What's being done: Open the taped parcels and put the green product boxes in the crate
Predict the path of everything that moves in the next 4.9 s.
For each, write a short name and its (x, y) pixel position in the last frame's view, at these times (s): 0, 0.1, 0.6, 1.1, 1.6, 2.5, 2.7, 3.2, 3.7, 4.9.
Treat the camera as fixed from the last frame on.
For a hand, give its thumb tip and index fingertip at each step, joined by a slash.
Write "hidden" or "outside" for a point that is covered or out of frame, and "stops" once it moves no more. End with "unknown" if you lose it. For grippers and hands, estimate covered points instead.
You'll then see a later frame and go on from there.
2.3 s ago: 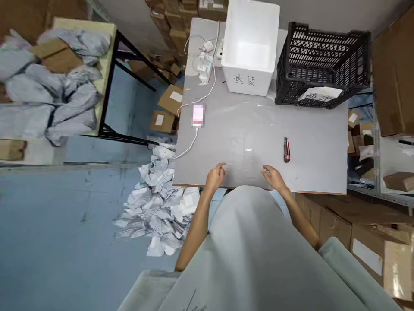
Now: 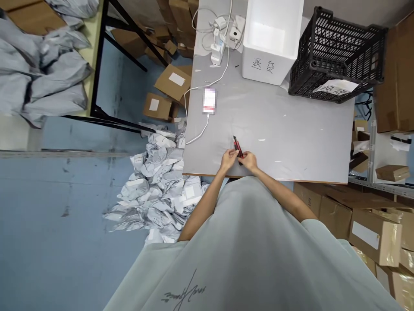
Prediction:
red and black utility knife: (238, 147) (232, 149) (220, 153) hidden hidden hidden hidden (222, 151) stops
large taped cardboard parcel: hidden hidden hidden hidden (405, 260) (387, 239) (390, 239) (336, 181) (323, 164) (318, 161)
left hand: (237, 151)/(235, 150) (231, 152)/(230, 151) (219, 152)/(219, 152) (230, 148)/(230, 146) (319, 194)/(315, 187) (369, 221)/(367, 209) (370, 220)/(369, 208) (324, 173)/(321, 160) (320, 154)/(318, 141) (400, 272)/(397, 260)
right hand: (238, 159)/(241, 156) (231, 160)/(233, 157) (224, 162)/(226, 158) (253, 163)/(254, 161) (331, 228)/(331, 226) (382, 248)/(384, 246) (385, 249)/(386, 246) (338, 194)/(338, 187) (330, 184)/(331, 179) outside

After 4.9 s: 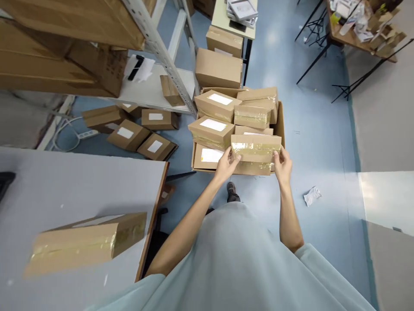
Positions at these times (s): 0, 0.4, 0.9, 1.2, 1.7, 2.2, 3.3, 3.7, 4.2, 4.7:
taped cardboard parcel: (256, 148) (153, 193) outside (72, 290) (68, 290) stops
taped cardboard parcel with white labels: (211, 131) (211, 131) (211, 131) (211, 131) (211, 131) (211, 131) (204, 134) (116, 168) outside outside
left hand: (240, 156)/(235, 145) (109, 235)/(102, 221) outside outside/(17, 308) (30, 261)/(25, 250) (175, 158)/(173, 150) (203, 143)/(198, 138) (122, 198)/(98, 185) outside outside
right hand: (275, 152)/(276, 143) (178, 193)/(179, 177) outside outside (134, 222)/(150, 208) (219, 144)/(227, 142) (218, 130)/(225, 132) (153, 173)/(159, 169) outside unknown

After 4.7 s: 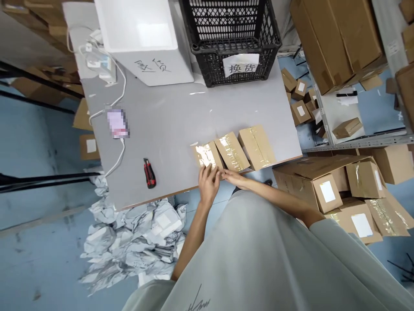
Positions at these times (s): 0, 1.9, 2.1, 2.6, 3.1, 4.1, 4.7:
taped cardboard parcel with white labels: (207, 157) (199, 158) stops
slim taped cardboard parcel: (387, 217) (406, 214) (367, 183) (281, 143) (274, 144) (284, 148) (284, 148)
left hand: (218, 172)/(218, 167) (400, 202)/(396, 191) (364, 173)/(358, 163) (273, 134)/(271, 129) (271, 139)/(271, 130) (336, 215)/(336, 208) (335, 201)/(333, 193)

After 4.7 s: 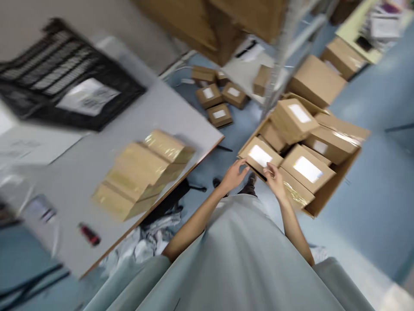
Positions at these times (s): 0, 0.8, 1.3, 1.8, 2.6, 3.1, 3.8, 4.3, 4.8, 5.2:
large taped cardboard parcel: (144, 164) (142, 165) (136, 161) (91, 129) (64, 134) stops
taped cardboard parcel: (128, 183) (135, 182) (125, 176) (86, 145) (66, 148) stops
taped cardboard parcel with white labels: (115, 202) (128, 199) (108, 192) (78, 161) (78, 179) (94, 203) (78, 208) (68, 206) (73, 204) (75, 203)
slim taped cardboard parcel: (168, 146) (156, 146) (152, 142) (104, 111) (77, 119) stops
left hand: (248, 168)/(248, 160) (119, 213)/(115, 216) unknown

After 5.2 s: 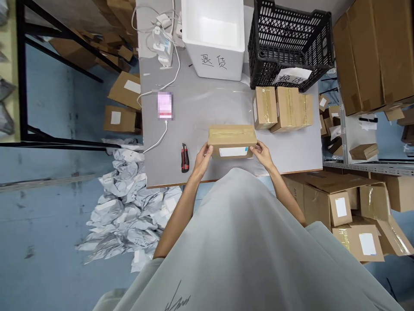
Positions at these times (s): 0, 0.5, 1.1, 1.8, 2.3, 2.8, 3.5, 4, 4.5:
taped cardboard parcel with white labels: (232, 141) (234, 143) (233, 144) (236, 147) (232, 150) (234, 148) (251, 149) (234, 144) (234, 150)
left hand: (212, 146)/(214, 142) (218, 151)/(214, 142) (220, 156)/(215, 141) (215, 150)/(214, 144) (217, 148)/(218, 146) (214, 148)/(218, 147) (240, 154)/(238, 146) (225, 151)/(224, 150) (220, 137)/(226, 140)
right hand: (249, 147)/(250, 137) (250, 146)/(251, 135) (251, 150)/(253, 138) (253, 149)/(253, 145) (251, 151)/(249, 147) unknown

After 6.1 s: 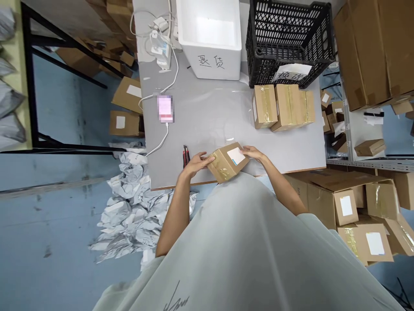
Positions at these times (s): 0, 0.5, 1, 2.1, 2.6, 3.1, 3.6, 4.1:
red and black utility knife: (186, 156) (186, 156) (186, 156) (186, 156) (186, 156) (186, 156) (186, 157) (211, 151)
large taped cardboard parcel: (289, 106) (289, 106) (289, 106) (289, 94) stops
taped cardboard parcel: (265, 105) (265, 105) (265, 105) (265, 96) stops
taped cardboard parcel with white labels: (228, 162) (231, 148) (231, 149) (231, 149) (231, 149) (231, 151) (222, 154) (229, 152)
slim taped cardboard parcel: (307, 107) (307, 107) (307, 107) (308, 96) stops
left hand: (217, 156)/(210, 152) (213, 155)/(213, 148) (232, 135)/(230, 127) (261, 112)/(255, 104) (208, 155)/(205, 151) (217, 161)/(215, 154) (192, 161)/(186, 156) (214, 155)/(209, 147)
right hand: (238, 150)/(241, 147) (247, 152)/(251, 153) (280, 138)/(282, 137) (294, 107)/(302, 112) (250, 153)/(253, 147) (244, 155)/(245, 150) (226, 149)/(230, 143) (205, 165)/(207, 147)

